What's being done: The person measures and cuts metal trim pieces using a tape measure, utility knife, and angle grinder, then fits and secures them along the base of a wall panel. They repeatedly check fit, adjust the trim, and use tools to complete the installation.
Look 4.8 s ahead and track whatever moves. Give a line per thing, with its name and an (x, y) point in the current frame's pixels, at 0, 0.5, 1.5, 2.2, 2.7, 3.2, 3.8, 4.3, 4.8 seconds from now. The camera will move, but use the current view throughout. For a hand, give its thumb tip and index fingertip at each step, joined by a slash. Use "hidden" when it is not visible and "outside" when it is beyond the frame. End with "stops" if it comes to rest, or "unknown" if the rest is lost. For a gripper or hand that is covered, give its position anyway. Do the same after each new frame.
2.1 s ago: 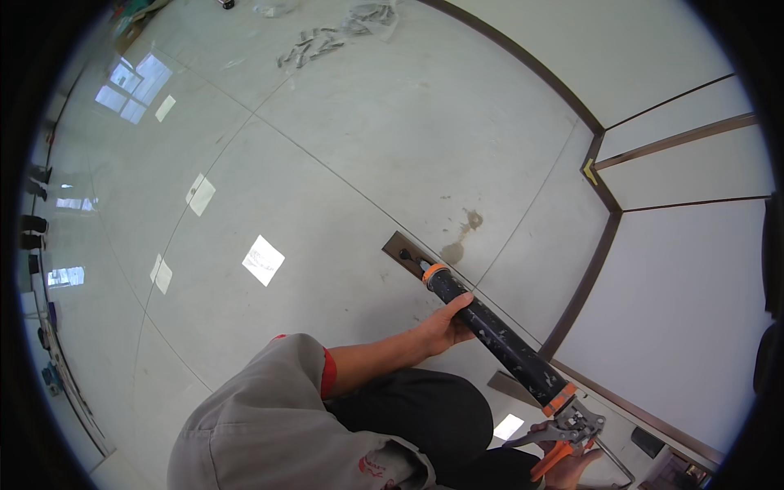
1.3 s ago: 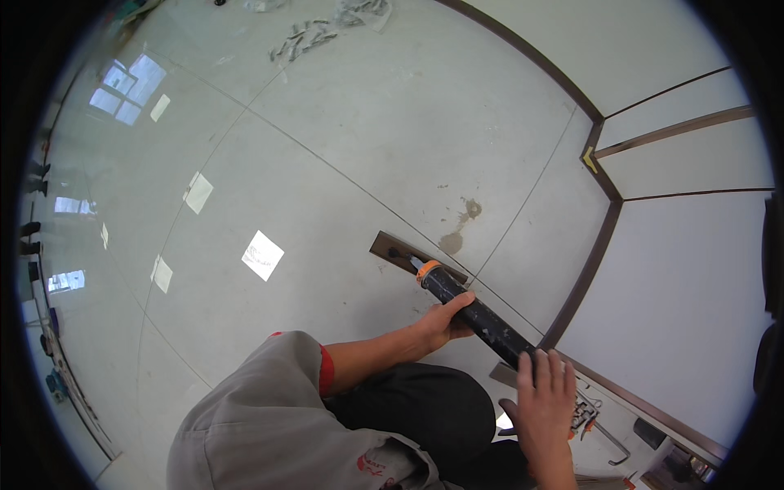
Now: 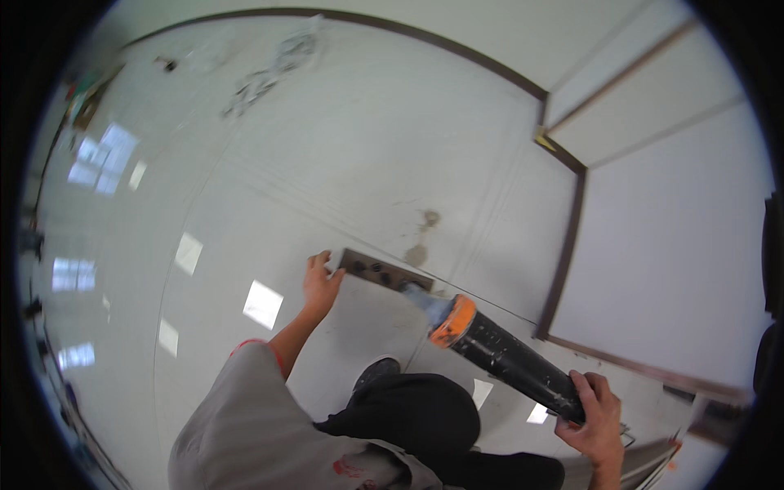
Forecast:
black and orange caulking gun: (533, 375) outside outside outside hidden hidden outside stops
short brown metal trim piece with adhesive blobs: (386, 274) (382, 279) (382, 279) (382, 279) (382, 279) (385, 276) (385, 275) (393, 280) (539, 372)
left hand: (339, 274)/(326, 252) (396, 313)/(411, 295) (401, 287)/(400, 275) (417, 321)/(415, 305) (328, 279)/(326, 246) (335, 274)/(347, 251) (335, 272)/(348, 249) (331, 277)/(339, 249) (488, 352)/(498, 341)
right hand: (564, 418)/(571, 374) outside outside outside (581, 437)/(594, 429) (534, 438)/(543, 427) (440, 319)/(446, 306) (436, 306)/(436, 303) (574, 394)/(579, 389)

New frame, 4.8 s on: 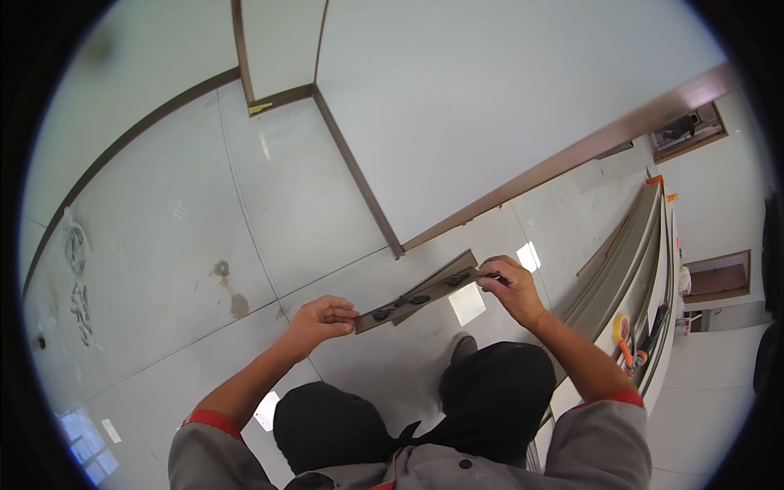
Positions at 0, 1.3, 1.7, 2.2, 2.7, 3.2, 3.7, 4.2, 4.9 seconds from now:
short brown metal trim piece with adhesive blobs: (418, 299) (446, 248) (437, 249) (441, 246) (437, 247) stops
left hand: (348, 329)/(351, 309) (380, 272)/(371, 271) (385, 268)/(377, 271) stops
right hand: (481, 283)/(480, 275) (490, 243)/(491, 239) unknown

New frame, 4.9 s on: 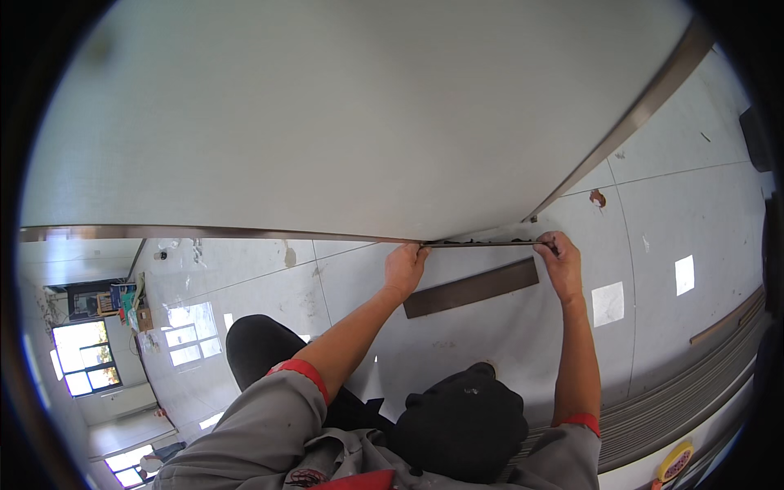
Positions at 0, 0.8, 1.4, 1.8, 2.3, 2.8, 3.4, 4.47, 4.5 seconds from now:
right hand: (538, 246)/(543, 242) (535, 243)/(542, 241) (534, 235)/(539, 230) (534, 230)/(539, 225) stops

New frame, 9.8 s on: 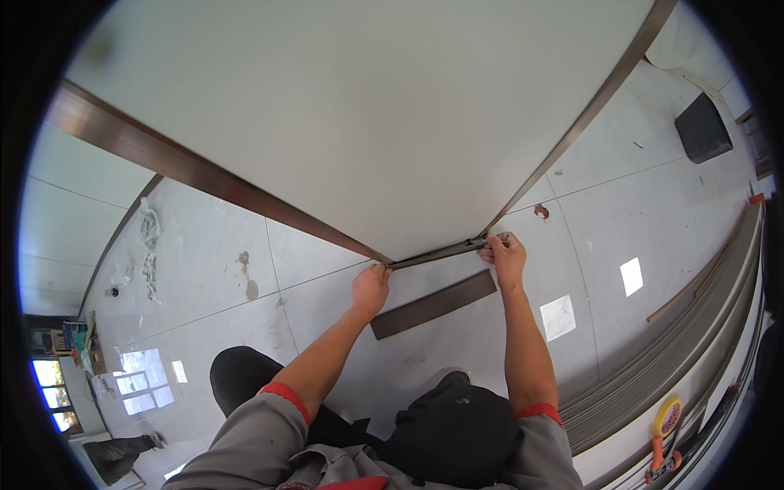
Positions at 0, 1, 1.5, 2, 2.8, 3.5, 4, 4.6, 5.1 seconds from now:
short brown metal trim piece with adhesive blobs: (439, 254) (440, 254) (452, 254) (472, 276) (505, 301) (377, 309) (308, 303) (250, 256) (272, 300)
left hand: (389, 269)/(383, 274) (389, 270)/(383, 275) (390, 270)/(383, 274) (388, 271)/(384, 270) (414, 308)/(417, 300) (350, 320)/(355, 324) (288, 314)/(293, 313) (223, 248)/(226, 254) (253, 308)/(257, 309)
right hand: (491, 235)/(490, 242) (491, 237)/(492, 244) (505, 240)/(507, 247) (533, 261)/(534, 264) (572, 303)/(572, 299) (615, 348)/(624, 341) (685, 402)/(692, 401) (489, 346)/(494, 327) (473, 370)/(480, 356)

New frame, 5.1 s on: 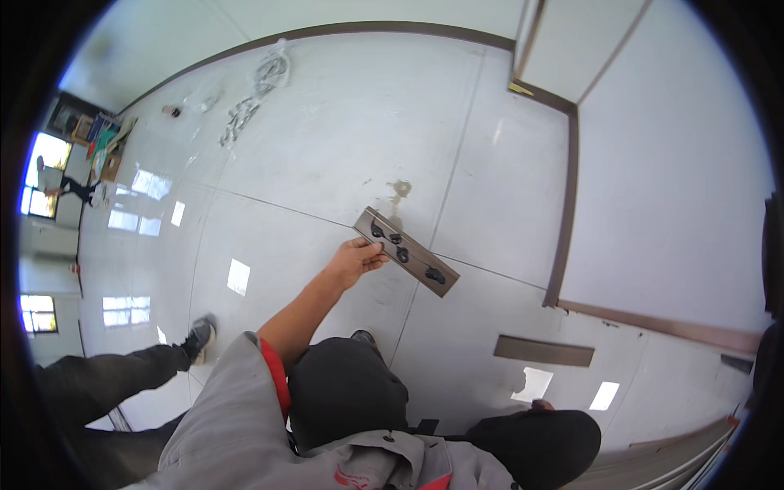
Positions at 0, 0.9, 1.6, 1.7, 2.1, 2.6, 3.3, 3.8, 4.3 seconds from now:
short brown metal trim piece with adhesive blobs: (407, 251) (374, 260) (76, 422) hidden hidden (98, 452) (93, 441) (85, 429) (96, 434)
left hand: (379, 245)/(380, 248) (323, 266)/(332, 259) (80, 436)/(82, 433) unknown
right hand: (526, 411)/(533, 401) (548, 480)/(552, 469) outside (38, 243)/(63, 238) (90, 237)/(101, 232) (55, 291)/(58, 290) (63, 338)/(65, 337) (72, 353)/(74, 352) (66, 365)/(67, 364)

